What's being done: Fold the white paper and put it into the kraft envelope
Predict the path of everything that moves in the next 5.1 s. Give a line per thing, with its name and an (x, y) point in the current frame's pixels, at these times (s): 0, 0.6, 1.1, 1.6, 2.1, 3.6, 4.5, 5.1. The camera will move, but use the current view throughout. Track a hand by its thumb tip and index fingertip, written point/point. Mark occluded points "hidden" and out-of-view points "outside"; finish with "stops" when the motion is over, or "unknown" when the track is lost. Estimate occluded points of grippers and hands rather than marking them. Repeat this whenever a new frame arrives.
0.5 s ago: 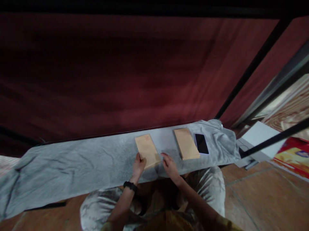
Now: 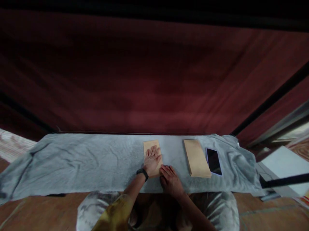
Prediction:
kraft envelope: (153, 158) (153, 159) (152, 158) (153, 157) (161, 150) (159, 158) stops
left hand: (160, 157)/(160, 149) (159, 166)/(160, 157) (150, 175)/(155, 167) (148, 172)/(145, 161) (160, 163)/(157, 155) (164, 149)/(165, 142) (169, 177)/(171, 165) (169, 194)/(171, 177)
right hand: (163, 178)/(159, 170) (163, 178)/(159, 170) (163, 169)/(159, 168) (155, 182)/(154, 170) (164, 165)/(159, 163) (162, 181)/(162, 168) (172, 175)/(169, 170) (161, 167)/(158, 160)

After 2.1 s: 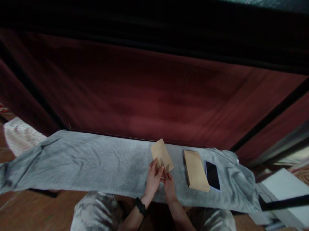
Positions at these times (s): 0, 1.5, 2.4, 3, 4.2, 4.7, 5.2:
kraft envelope: (162, 157) (159, 165) (160, 166) (159, 166) (160, 166) (160, 164) (170, 161)
left hand: (160, 169)/(158, 161) (165, 157)/(166, 150) (167, 185)/(170, 174) (167, 203)/(169, 186) (164, 205)/(168, 188) unknown
right hand: (164, 172)/(159, 170) (161, 188)/(161, 175) (171, 183)/(168, 178) (160, 174)/(157, 167) (163, 182)/(161, 173) (165, 184)/(167, 174) (188, 177)/(190, 168)

